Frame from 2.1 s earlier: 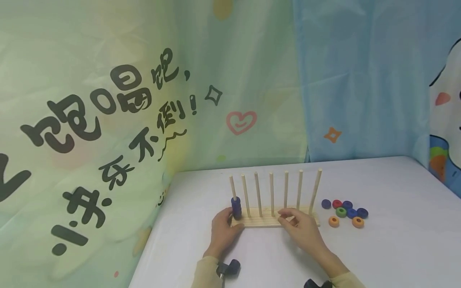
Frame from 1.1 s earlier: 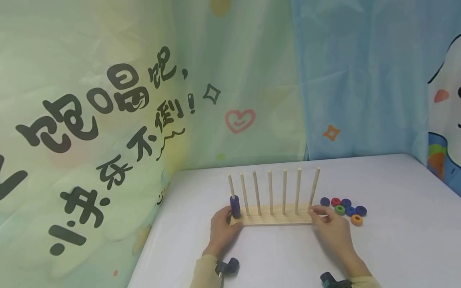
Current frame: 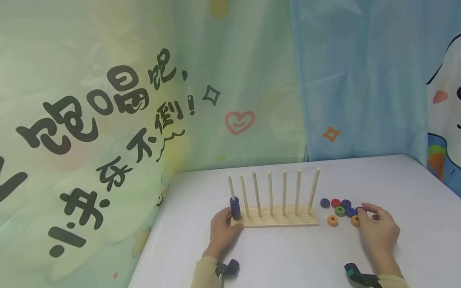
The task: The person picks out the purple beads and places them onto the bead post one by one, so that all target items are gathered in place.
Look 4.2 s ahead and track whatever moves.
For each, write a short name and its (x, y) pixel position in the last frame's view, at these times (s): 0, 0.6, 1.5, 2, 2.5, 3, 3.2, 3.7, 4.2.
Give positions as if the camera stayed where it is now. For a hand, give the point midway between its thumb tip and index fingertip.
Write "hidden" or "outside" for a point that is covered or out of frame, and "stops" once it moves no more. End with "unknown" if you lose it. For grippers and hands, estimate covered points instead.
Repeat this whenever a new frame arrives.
purple bead: (360, 210) (360, 210) (362, 212) (365, 211) (357, 207) (340, 209) (334, 210) (316, 216) (298, 223)
right hand: (365, 205) (375, 210) (365, 209) (368, 209) (358, 206) (342, 207) (335, 208) (317, 213) (301, 220)

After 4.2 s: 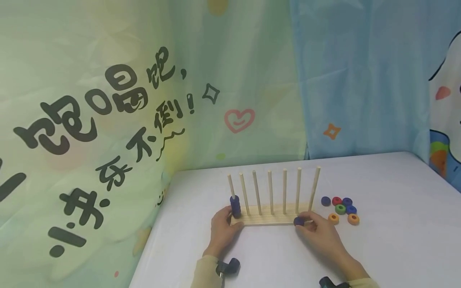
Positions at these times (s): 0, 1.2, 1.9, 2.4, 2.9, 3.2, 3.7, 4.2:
purple bead: (299, 222) (270, 229) (259, 216) (252, 201) (245, 189) (240, 185) (233, 176) (229, 172)
right hand: (301, 218) (273, 227) (261, 214) (255, 199) (249, 188) (245, 184) (238, 175) (234, 172)

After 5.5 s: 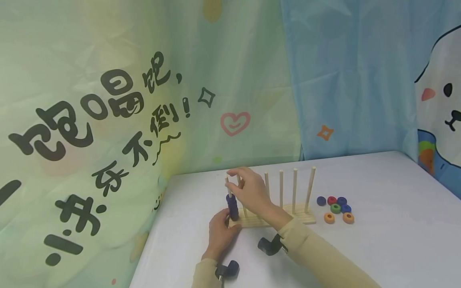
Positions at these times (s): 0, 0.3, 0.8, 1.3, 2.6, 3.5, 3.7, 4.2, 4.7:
right hand: (233, 178) (234, 181) (246, 191) (261, 199) (293, 207) (324, 202) (327, 199) (325, 195) (323, 193)

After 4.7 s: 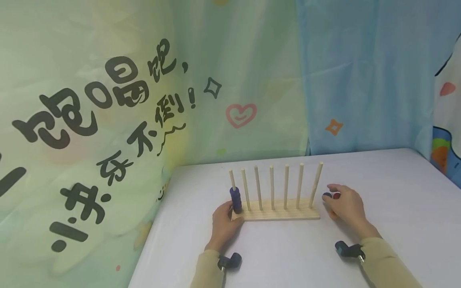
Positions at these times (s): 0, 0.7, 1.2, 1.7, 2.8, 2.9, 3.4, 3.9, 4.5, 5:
purple bead: (326, 196) (328, 196) (328, 192) (326, 192) (320, 205) (318, 206) (306, 209) (296, 214) (280, 221) (274, 222)
right hand: (329, 191) (329, 195) (331, 191) (328, 190) (320, 202) (319, 204) (308, 207) (298, 211) (283, 219) (278, 220)

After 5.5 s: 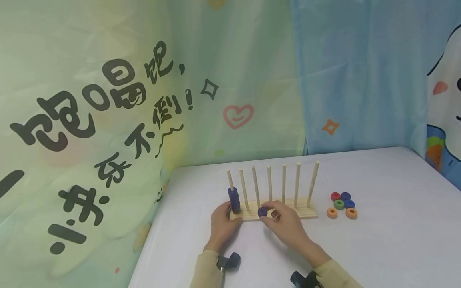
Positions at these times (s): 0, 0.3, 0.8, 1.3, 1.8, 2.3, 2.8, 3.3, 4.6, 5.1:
purple bead: (262, 212) (255, 204) (240, 199) (234, 186) (230, 172) (229, 169) (232, 186) stops
right hand: (266, 210) (258, 202) (245, 198) (239, 186) (236, 172) (234, 168) (235, 172) (235, 171) (263, 200) (283, 201)

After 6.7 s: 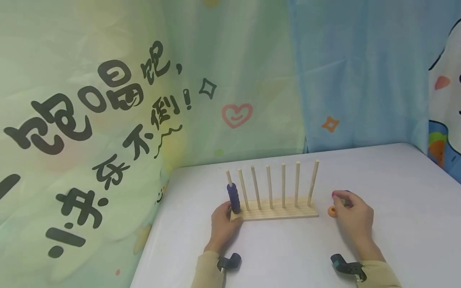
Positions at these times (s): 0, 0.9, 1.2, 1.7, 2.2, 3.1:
right hand: (338, 194) (356, 192) (353, 191) (350, 194) (347, 195) (342, 192)

